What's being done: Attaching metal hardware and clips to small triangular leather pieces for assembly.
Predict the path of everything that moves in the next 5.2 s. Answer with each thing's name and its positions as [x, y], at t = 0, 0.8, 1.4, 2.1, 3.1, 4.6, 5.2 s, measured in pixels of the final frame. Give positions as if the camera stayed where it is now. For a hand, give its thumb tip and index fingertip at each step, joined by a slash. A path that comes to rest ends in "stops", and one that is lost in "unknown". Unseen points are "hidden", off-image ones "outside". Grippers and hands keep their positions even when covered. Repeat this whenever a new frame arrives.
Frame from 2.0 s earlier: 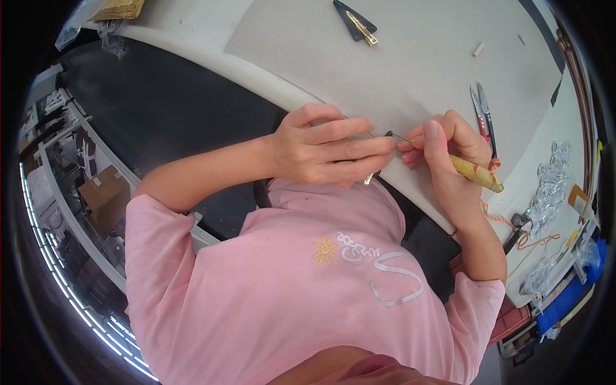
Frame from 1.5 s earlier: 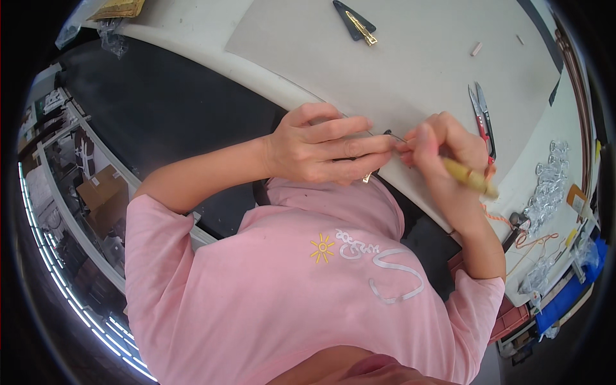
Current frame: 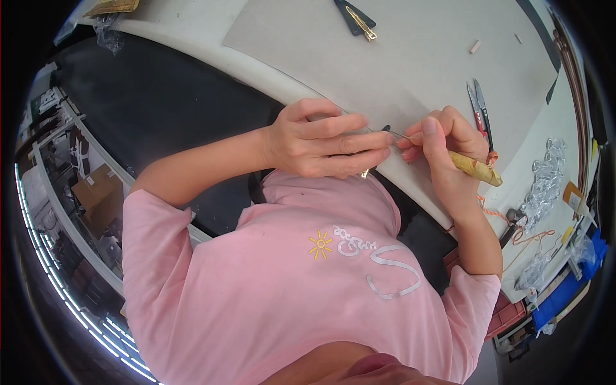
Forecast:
awl with yellow wrapped handle: [459, 161] [473, 166] [455, 168] [456, 166] [454, 171] stops
right hand: [418, 119]/[425, 143] [443, 116]/[429, 134] [424, 122]/[428, 151] [433, 121]/[424, 143] [430, 124]/[427, 148] [424, 133]/[419, 152] [421, 126]/[428, 155]

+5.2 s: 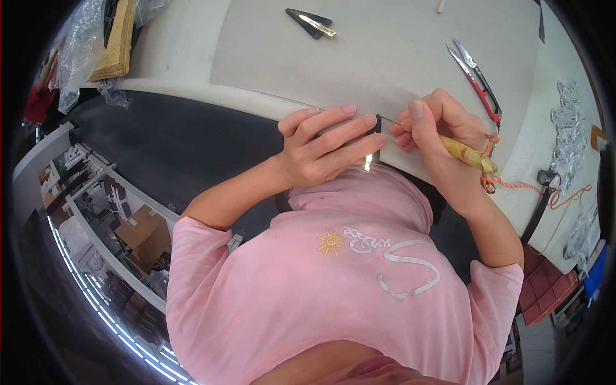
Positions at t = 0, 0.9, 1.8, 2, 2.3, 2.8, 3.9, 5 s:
awl with yellow wrapped handle: [452, 147] [453, 147] [445, 154] [450, 146] [450, 145] [456, 140] [452, 141] [439, 160]
right hand: [405, 105]/[423, 134] [407, 104]/[423, 134] [403, 119]/[411, 140] [409, 107]/[411, 127] [403, 106]/[423, 133] [407, 102]/[426, 131] [409, 101]/[423, 127] [415, 136]/[412, 133]

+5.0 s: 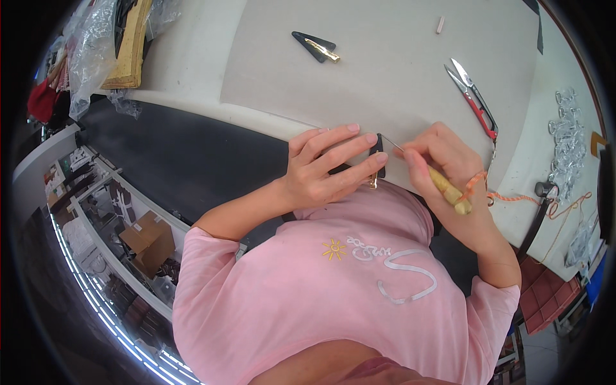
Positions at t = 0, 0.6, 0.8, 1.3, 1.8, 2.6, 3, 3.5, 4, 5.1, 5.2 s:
awl with yellow wrapped handle: [435, 177] [419, 191] [420, 191] [421, 189] [419, 187] [407, 194] [432, 177] [426, 183] [451, 161] [454, 150] [453, 150]
left hand: [362, 173]/[381, 158] [359, 173]/[376, 156] [360, 174]/[376, 156] [362, 165]/[378, 159] [364, 175]/[374, 154] [365, 174]/[374, 152] [361, 164]/[379, 154] [367, 164]/[379, 156] [363, 165]/[381, 157] [372, 160]/[384, 155] [372, 158]/[383, 153]
right hand: [413, 155]/[411, 152] [404, 168]/[401, 154] [406, 166]/[401, 148] [405, 164]/[400, 148] [400, 165]/[398, 149] [399, 170]/[392, 152] [411, 154]/[401, 139] [410, 163]/[398, 146] [422, 128]/[413, 135] [411, 118]/[407, 137] [408, 120]/[405, 138]

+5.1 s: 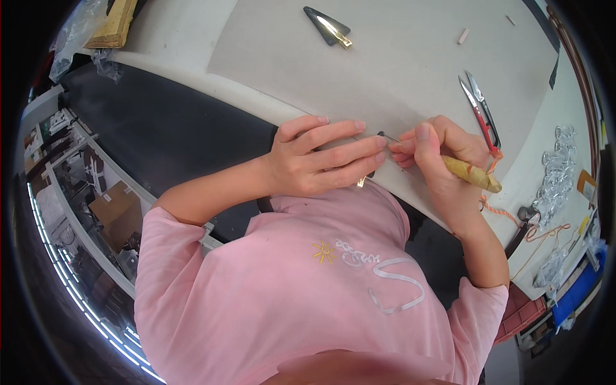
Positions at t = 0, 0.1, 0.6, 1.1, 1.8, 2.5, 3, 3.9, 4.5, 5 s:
black leather triangle with gold clip: [372, 157] [371, 156] [374, 157] [371, 154] [376, 154] [376, 155] [372, 116] [417, 142] [418, 139] [421, 129]
awl with yellow wrapped handle: [453, 166] [453, 166] [454, 166] [450, 167] [450, 178] [465, 160] [466, 160] [476, 159] [474, 146] [478, 157]
left hand: [364, 159]/[377, 157] [363, 157]/[378, 155] [363, 162]/[380, 158] [359, 159]/[377, 155] [362, 172]/[380, 152] [372, 188]/[386, 156] [360, 135]/[376, 124] [409, 138]/[430, 99] [414, 132]/[430, 113] [418, 134]/[425, 101]
right hand: [416, 125]/[406, 143] [413, 126]/[404, 143] [417, 124]/[413, 151] [409, 126]/[409, 151] [427, 133]/[404, 149] [447, 120]/[426, 120] [441, 135]/[427, 110] [435, 124]/[435, 114] [435, 117]/[434, 116] [443, 121]/[441, 117]

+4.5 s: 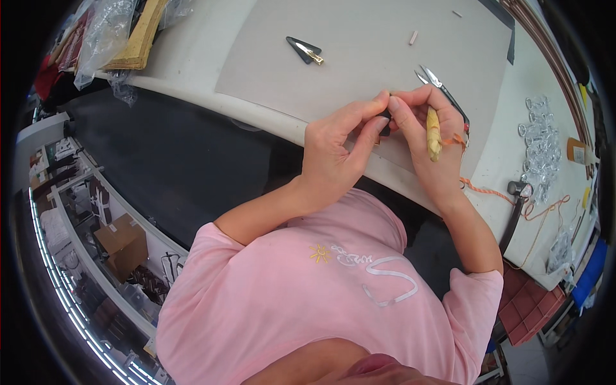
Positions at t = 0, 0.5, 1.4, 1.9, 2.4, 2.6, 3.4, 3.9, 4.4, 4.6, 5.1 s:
black leather triangle with gold clip: [383, 125] [382, 115] [395, 120] [391, 111] [389, 114] [389, 110] [388, 108] [388, 114] [390, 109] [389, 111] [390, 99]
awl with yellow wrapped handle: [432, 120] [436, 127] [449, 112] [445, 116] [438, 117] [439, 118] [445, 118] [437, 115] [436, 116] [435, 120] [442, 119]
left hand: [378, 120]/[388, 101] [379, 119]/[381, 93] [393, 127]/[392, 108] [392, 119]/[393, 86] [392, 118]/[390, 90] [392, 114]/[390, 87] [390, 114]/[394, 84] [392, 115]/[394, 89] [394, 116]/[399, 90] [395, 113]/[401, 89] [388, 104]/[389, 85]
right hand: [392, 103]/[393, 104] [397, 103]/[397, 102] [407, 98]/[404, 103] [410, 96]/[405, 103] [398, 101]/[399, 102] [403, 97]/[403, 92] [405, 95]/[404, 96] [397, 99]/[397, 107] [399, 98]/[398, 104] [400, 100]/[398, 104] [406, 94]/[401, 92]

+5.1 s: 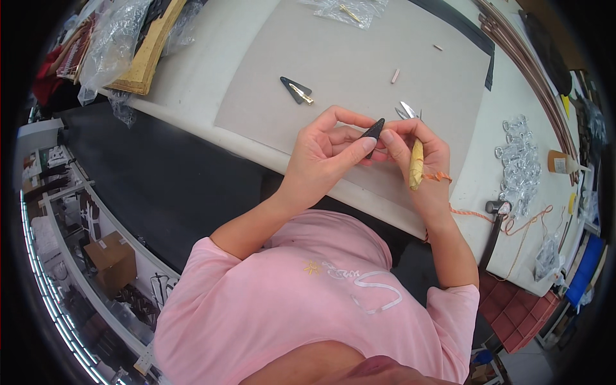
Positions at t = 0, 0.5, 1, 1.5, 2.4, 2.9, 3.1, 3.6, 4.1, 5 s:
black leather triangle with gold clip: [372, 137] [379, 142] [375, 144] [377, 147] [395, 149] [395, 141] [398, 135] [397, 137] [379, 127] [380, 146]
awl with yellow wrapped handle: [418, 153] [421, 151] [412, 154] [414, 149] [443, 148] [436, 152] [440, 145] [439, 149] stops
left hand: [370, 142]/[371, 124] [375, 149]/[374, 124] [371, 148]/[375, 122] [373, 150]/[376, 125] [396, 160]/[395, 155] [385, 141]/[393, 145] [374, 131]/[398, 145] [373, 126]/[399, 144] [377, 133]/[380, 123] [375, 141]/[375, 132]
right hand: [386, 132]/[382, 130] [387, 134]/[389, 126] [382, 133]/[383, 125] [383, 134]/[385, 137] [410, 133]/[400, 135] [403, 132]/[399, 137] [408, 127]/[405, 133] [405, 130]/[402, 130] [405, 136]/[403, 130] [404, 129]/[394, 125]

